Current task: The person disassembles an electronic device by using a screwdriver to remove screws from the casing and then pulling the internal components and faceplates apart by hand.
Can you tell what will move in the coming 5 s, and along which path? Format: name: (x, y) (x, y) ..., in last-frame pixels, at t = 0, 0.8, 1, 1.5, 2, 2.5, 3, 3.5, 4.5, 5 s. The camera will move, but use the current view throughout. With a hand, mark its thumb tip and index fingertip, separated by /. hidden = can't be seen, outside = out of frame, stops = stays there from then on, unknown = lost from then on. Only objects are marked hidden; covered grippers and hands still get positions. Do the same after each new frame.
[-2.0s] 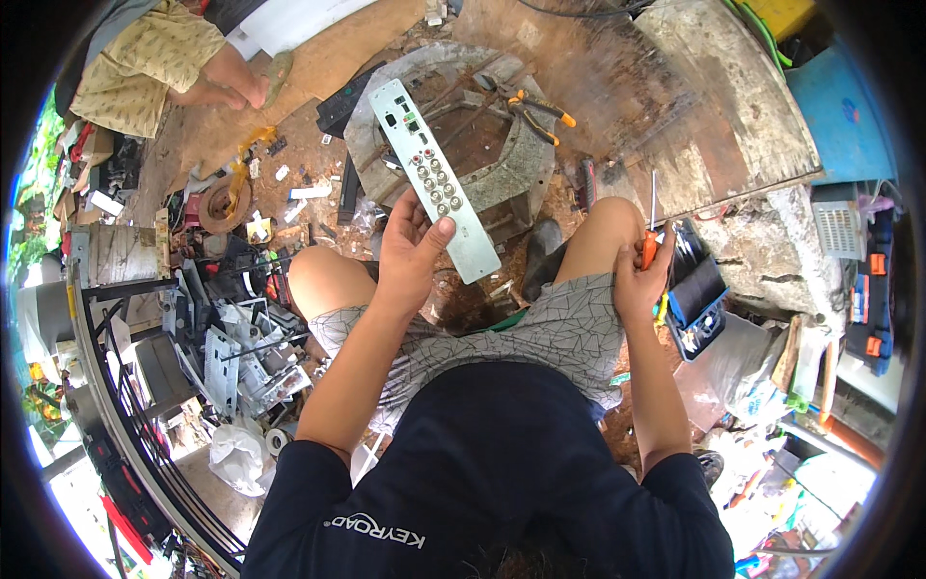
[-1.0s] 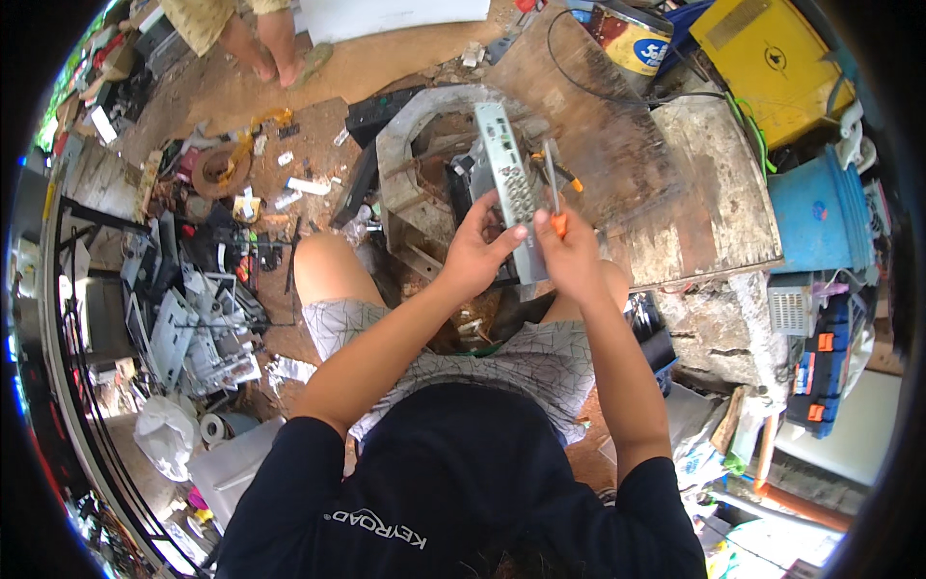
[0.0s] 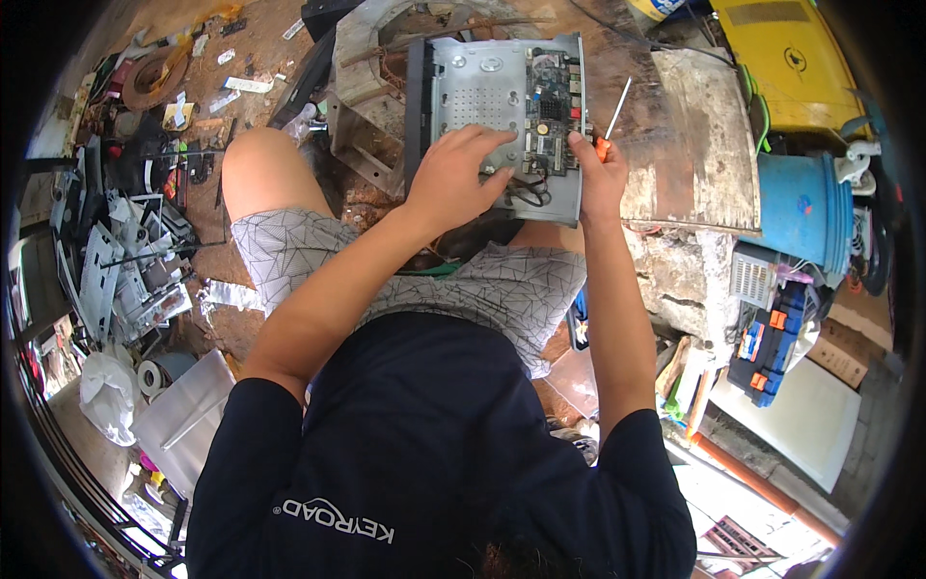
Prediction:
open metal DVR chassis with circuit board: (499, 124) (438, 103) (427, 102) (443, 101) (437, 108) (436, 108) (436, 112) (436, 111) (441, 129) (445, 134)
orange-handled screwdriver: (606, 139) (496, 148) (486, 155) (541, 96) (529, 87) (534, 91) (530, 89) (520, 79) (529, 101) (526, 115)
left hand: (506, 171)/(512, 143) (404, 183)/(402, 167) (390, 175)/(394, 161) (431, 128)/(416, 85) (387, 94)/(361, 59) (381, 116)/(361, 68) (380, 124)/(361, 72) (381, 124)/(362, 74) (387, 148)/(370, 99) (383, 145)/(373, 91)
right hand: (572, 134)/(576, 130) (476, 132)/(500, 136) (485, 150)/(515, 153) (548, 104)/(546, 89) (534, 90)/(530, 80) (540, 94)/(537, 84) (536, 94)/(533, 84) (518, 81)/(532, 86) (525, 95)/(530, 103) (529, 125)/(540, 128)

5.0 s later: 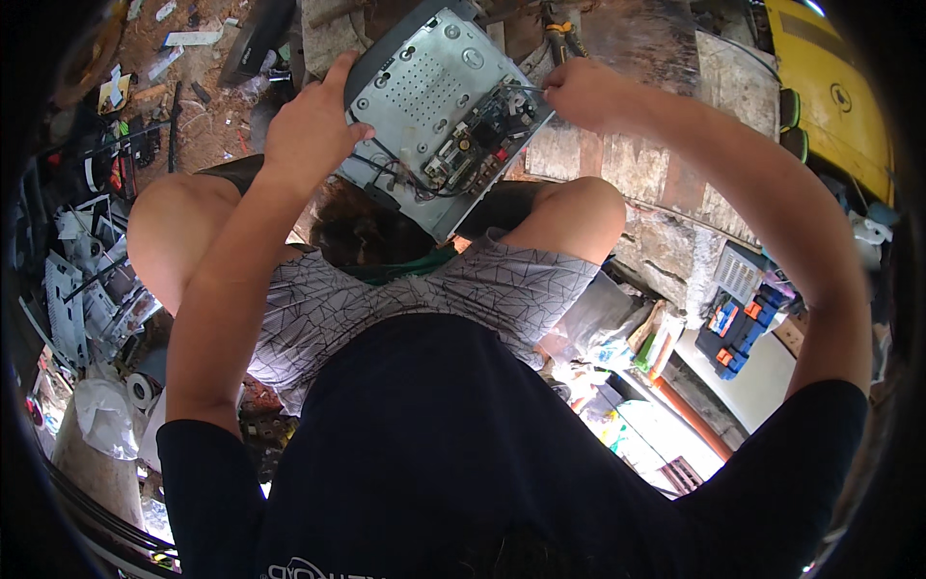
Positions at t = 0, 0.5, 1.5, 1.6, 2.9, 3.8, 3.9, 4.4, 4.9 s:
orange-handled screwdriver: (544, 90) (543, 82) (536, 86) (537, 87) (548, 88) (554, 84) (552, 77) (532, 144) (543, 143)
left hand: (362, 127)/(346, 55) (362, 127)/(347, 59) (366, 114)/(334, 30) (367, 115)/(335, 31) stops
right hand: (547, 104)/(558, 107) (551, 95)/(548, 94) (561, 89)/(543, 70) (558, 88)/(540, 66) (558, 98)/(544, 51) (570, 87)/(564, 44) (576, 87)/(566, 50) (553, 159)/(545, 129) (553, 158)/(552, 135)

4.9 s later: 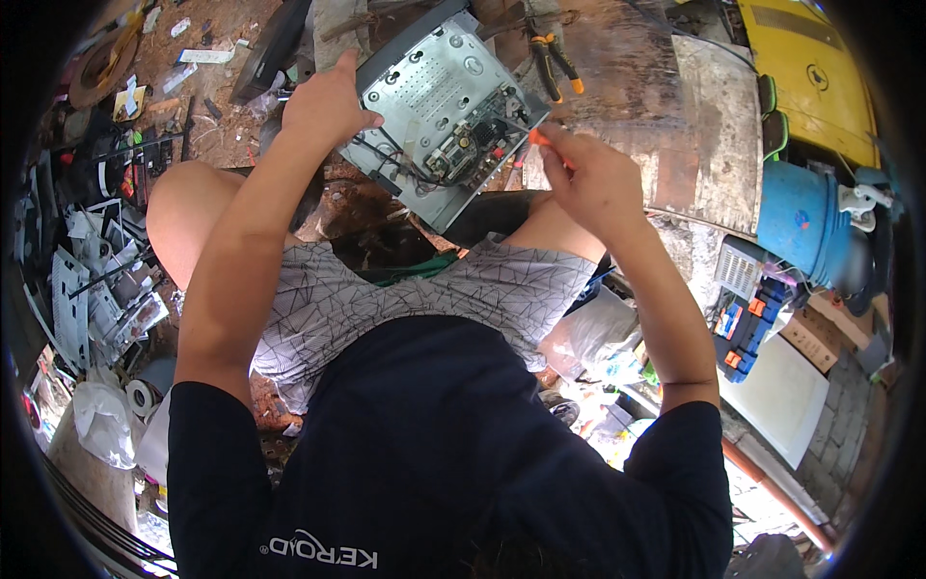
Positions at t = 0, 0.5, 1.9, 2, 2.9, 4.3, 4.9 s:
orange-handled screwdriver: (538, 138) (548, 117) (497, 187) (483, 202) (501, 197) (501, 158) (524, 132)
left hand: (375, 119)/(350, 50) (376, 118)/(350, 50) (372, 114)/(347, 50) (373, 115)/(347, 49) (375, 114)/(345, 49) (410, 124)/(381, 54) (421, 181)/(446, 155)
right hand: (548, 151)/(546, 131) (552, 120)/(551, 111) (511, 198)/(502, 180) (503, 214)/(494, 196) (509, 216)/(501, 197) (512, 170)/(508, 149) (533, 154)/(531, 128)

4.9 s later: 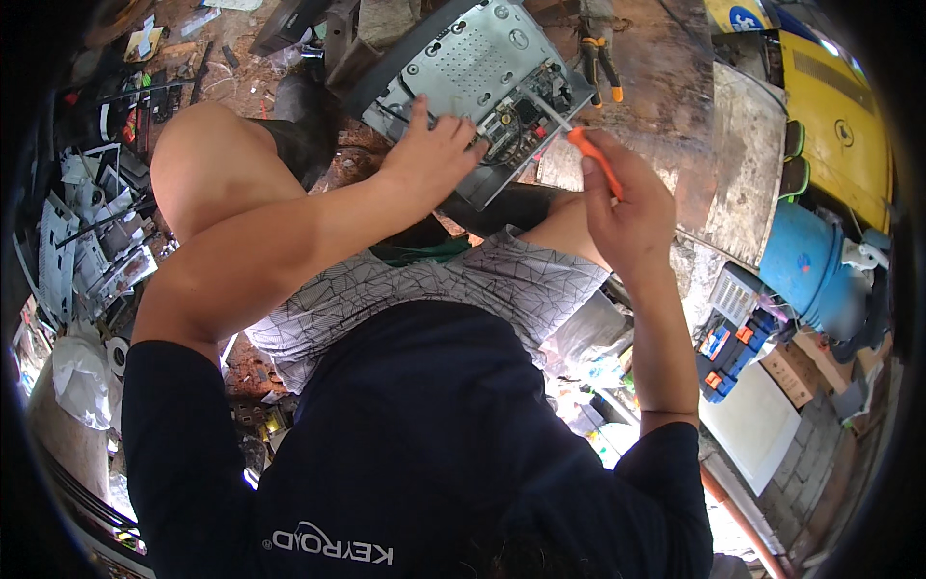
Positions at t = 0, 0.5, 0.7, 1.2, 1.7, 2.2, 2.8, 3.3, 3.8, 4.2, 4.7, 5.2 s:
open metal DVR chassis with circuit board: (476, 91) (483, 87) stops
orange-handled screwdriver: (576, 136) (550, 162) (547, 158) (548, 156) (545, 156) (537, 141) (528, 136) (527, 123) (521, 127) stops
left hand: (448, 163)/(479, 140) (446, 150)/(485, 140) (445, 152)/(484, 141) (440, 163)/(476, 153) stops
right hand: (581, 160)/(583, 134) (556, 177)/(558, 157) (554, 173)/(555, 154) (554, 171)/(555, 153) (554, 170)/(555, 152) (532, 141)/(535, 158) (537, 153)/(539, 149) (540, 151)/(533, 147) (538, 149)/(539, 148) (541, 153)/(534, 146) (536, 150)/(533, 148) (532, 146)/(530, 147)

